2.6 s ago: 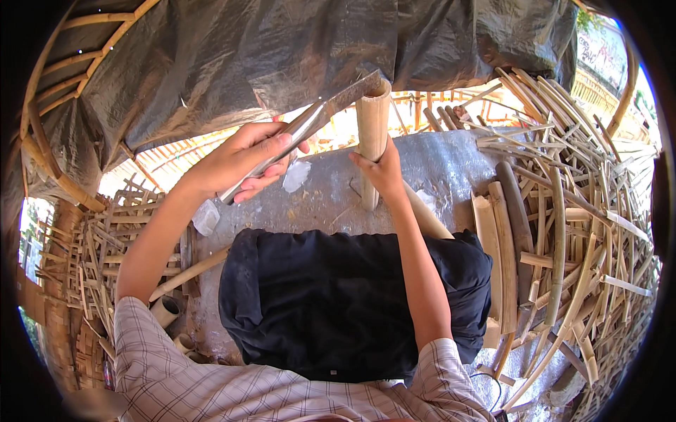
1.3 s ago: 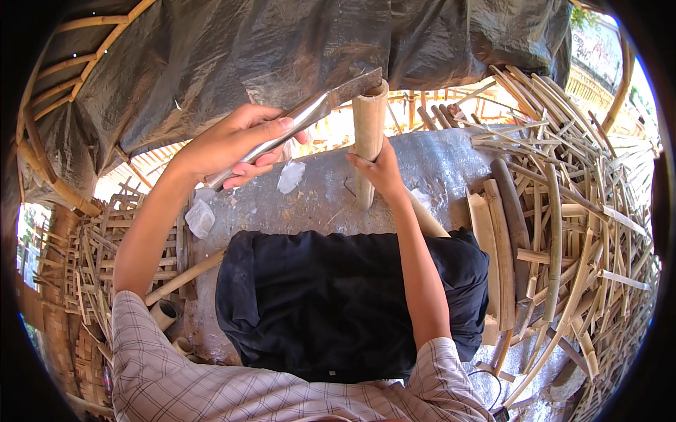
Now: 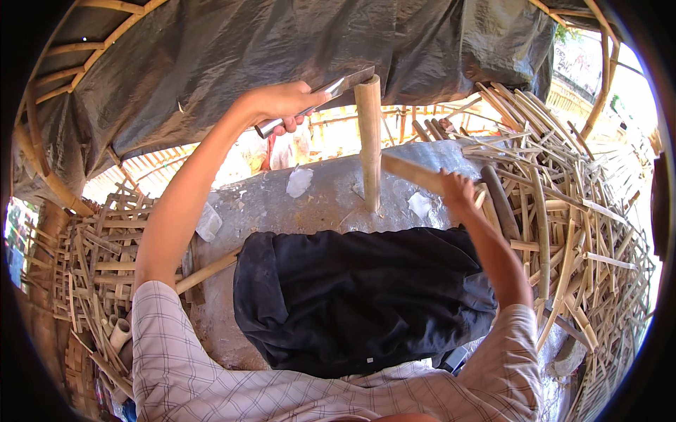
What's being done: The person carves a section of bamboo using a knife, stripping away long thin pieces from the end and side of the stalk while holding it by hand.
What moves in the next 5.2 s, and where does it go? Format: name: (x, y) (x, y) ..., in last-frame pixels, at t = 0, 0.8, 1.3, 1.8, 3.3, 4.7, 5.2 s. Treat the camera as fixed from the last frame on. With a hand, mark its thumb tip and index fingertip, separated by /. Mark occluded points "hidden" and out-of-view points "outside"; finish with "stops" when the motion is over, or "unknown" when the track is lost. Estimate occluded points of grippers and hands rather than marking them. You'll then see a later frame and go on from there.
metal-handled knife: (322, 97) (320, 100) (336, 95) (339, 99) (340, 111) (325, 138) (335, 128)
split bamboo section: (370, 137) (370, 137) (370, 137) (370, 137) (370, 137) (362, 161) (367, 144)
thick bamboo mallet: (426, 178) (443, 121) (538, 62) (502, 89) (491, 88) (394, 164) (413, 116)
left hand: (333, 97)/(308, 111) (326, 118)/(314, 112) (331, 115)/(321, 111) (332, 120)/(325, 112) (327, 125)/(321, 127) (287, 128)/(298, 153) (296, 118)/(304, 143)
right hand: (447, 196)/(443, 172) (483, 192)/(480, 139) (518, 102)/(533, 53) (519, 156)/(509, 100) (481, 138)/(478, 89) (421, 261)/(416, 232) (423, 188)/(443, 158)

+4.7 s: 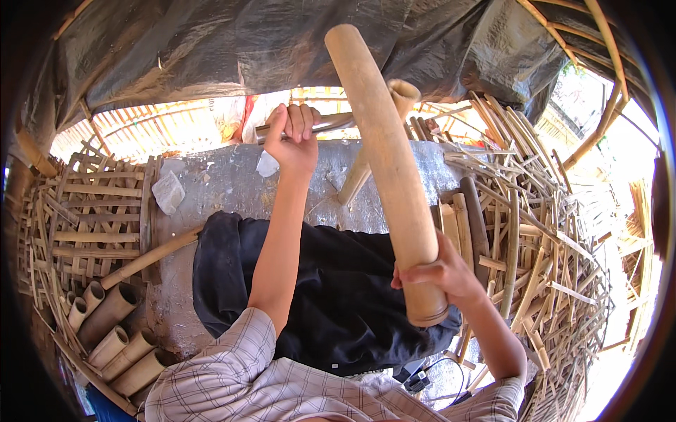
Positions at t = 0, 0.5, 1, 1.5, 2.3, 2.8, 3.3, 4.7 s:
metal-handled knife: (320, 123) (332, 114) (334, 118) (340, 126) (352, 133) (351, 134) (339, 141) (323, 159)
split bamboo section: (364, 164) (373, 144) (376, 137) (378, 153) (391, 145) (383, 154) (405, 128) (387, 136)
thick bamboo mallet: (393, 169) (424, 123) (498, 128) (418, 147) (505, 152) (426, 157) (404, 166) (383, 173)
left hand: (278, 104)/(286, 134) (291, 95)/(293, 124) (294, 94)/(296, 123) (305, 100)/(304, 129) (325, 105)/(321, 133) (319, 111)/(317, 139) (306, 125)/(308, 149) (292, 142)/(296, 164)
right hand: (405, 277)/(402, 244) (417, 200)/(443, 171) (465, 188)/(486, 143) (428, 231)/(426, 196) (479, 211)/(496, 183) (426, 241)/(430, 211) (410, 242)/(429, 214) (400, 236)/(416, 207)

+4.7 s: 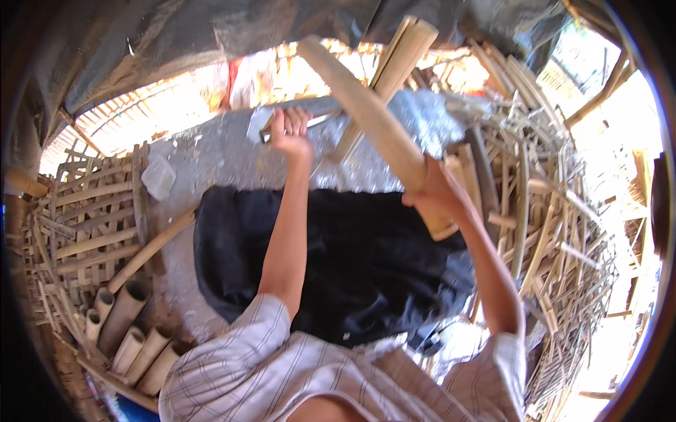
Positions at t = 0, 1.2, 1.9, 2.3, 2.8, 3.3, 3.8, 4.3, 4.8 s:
metal-handled knife: (315, 119) (301, 123) (244, 121) (269, 127) (363, 178) (348, 202) (336, 166) (322, 172) (342, 184)
split bamboo section: (384, 90) (362, 93) (317, 88) (306, 149) (325, 156) (339, 166) (320, 108) (318, 104) (347, 137)
thick bamboo mallet: (384, 134) (408, 88) (355, 136) (325, 133) stops
left hand: (277, 106)/(285, 128) (258, 119)/(266, 139) (200, 121)/(204, 140) (294, 120)/(285, 134) (354, 186)/(373, 153) (311, 191)/(317, 170) (309, 146)/(302, 131) (309, 146)/(301, 133) (322, 165)/(319, 147)
right hand: (405, 198)/(421, 164) (399, 178)/(399, 152) (372, 186)/(385, 172) (410, 180)/(410, 171) (368, 153)/(360, 162) (349, 226)/(357, 224) (339, 192)/(348, 192) (313, 197)/(324, 198) (350, 216)/(368, 217)

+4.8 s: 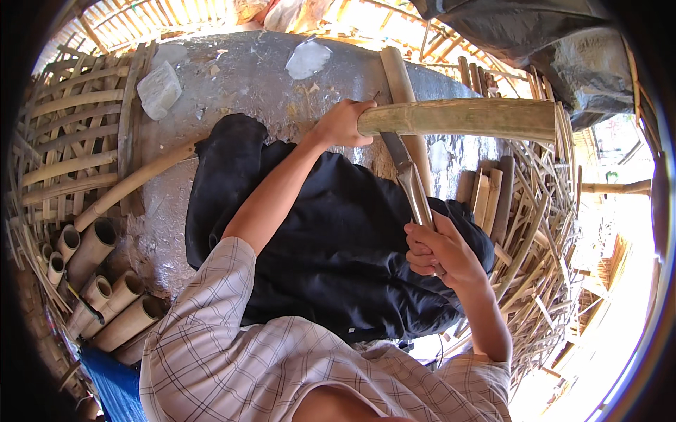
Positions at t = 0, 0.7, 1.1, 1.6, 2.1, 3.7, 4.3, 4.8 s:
metal-handled knife: (410, 185) (443, 185) (450, 180) (381, 149) (439, 172) (454, 191) (363, 145) (455, 189)
split bamboo section: (412, 118) (426, 128) (426, 128) (406, 71) (425, 107) (433, 150) (380, 64) (435, 143)
left hand: (371, 136)/(375, 114) (382, 142)/(384, 122) (383, 141)/(386, 120) (377, 115)/(375, 95) (382, 132)/(381, 114) (391, 152)/(397, 132) (364, 105)/(365, 89) (386, 146)/(392, 128)
right hand: (408, 225)/(424, 232) (448, 216)/(464, 213) (455, 207)/(471, 205) (365, 170)/(371, 170) (442, 202)/(455, 197) (465, 210)/(466, 201) (340, 161)/(351, 161) (465, 224)/(466, 214)

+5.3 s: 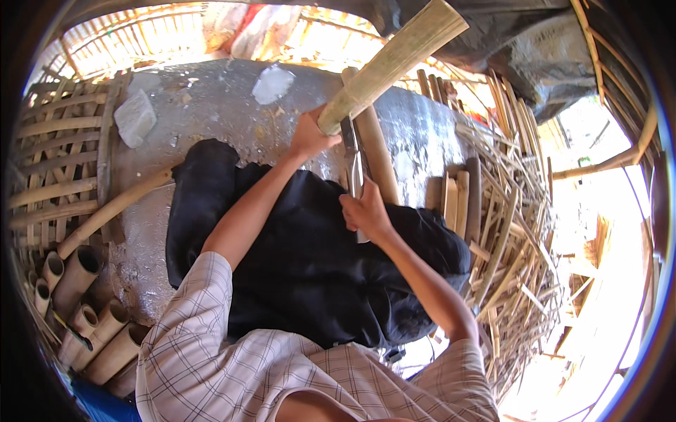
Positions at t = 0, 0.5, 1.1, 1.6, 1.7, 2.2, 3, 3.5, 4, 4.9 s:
metal-handled knife: (354, 172) (410, 172) (368, 179) (365, 160) (351, 163) (396, 169) (382, 163) (416, 156) (466, 60) (469, 77)
split bamboo section: (364, 87) (389, 132) (370, 104) (362, 86) (364, 84) (371, 115) (366, 99) (315, 66) (356, 73) (358, 77)
left hand: (342, 135)/(341, 111) (345, 156)/(347, 138) (337, 145)/(340, 124) (337, 130)/(337, 110) (339, 128)/(339, 108) (340, 143)/(344, 123) (338, 137)/(337, 117) (319, 106)/(311, 97) (332, 123)/(331, 103) (334, 121)/(327, 109)
right hand: (346, 201)/(349, 187) (430, 207)/(437, 198) (361, 217)/(366, 207) (360, 198)/(368, 189) (336, 193)/(345, 191) (403, 208)/(414, 204) (384, 204)/(403, 200) (394, 189)/(400, 169) (454, 75)/(452, 103) (456, 94)/(451, 119)

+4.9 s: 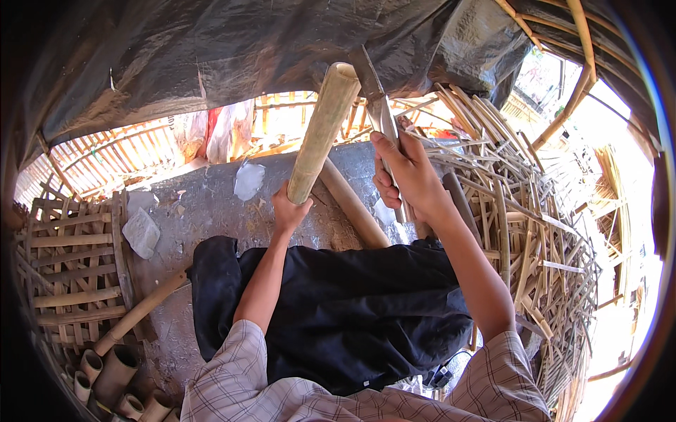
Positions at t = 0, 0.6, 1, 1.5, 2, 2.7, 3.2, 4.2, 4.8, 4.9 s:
metal-handled knife: (381, 118) (381, 131) (348, 163) (364, 194) (313, 195) (216, 216) (219, 178) (269, 183) (254, 194) (254, 195)
split bamboo section: (315, 151) (311, 156) (303, 152) (327, 164) (308, 137) (252, 170) (264, 150) (313, 183) (320, 143) (330, 135)
thick bamboo mallet: (352, 205) (352, 205) (352, 205) (352, 205) (352, 205) (334, 192) (350, 172) (366, 195) (329, 202) (338, 208)
left hand: (309, 196)/(300, 188) (308, 198)/(298, 190) (305, 198)/(296, 189) (301, 206)/(299, 187) (299, 227)/(305, 229) (228, 245)/(218, 255) (214, 210)/(206, 205) (239, 206)/(235, 192) (230, 219)/(224, 204) (230, 219)/(225, 205)
right hand: (376, 138)/(383, 159) (375, 150)/(391, 168) (342, 179)/(363, 191) (352, 201)/(369, 218) (306, 201)/(311, 212) (345, 236)/(358, 215) (357, 211)/(354, 203) (378, 256)/(383, 223) (349, 261)/(357, 229) (356, 259)/(358, 235)

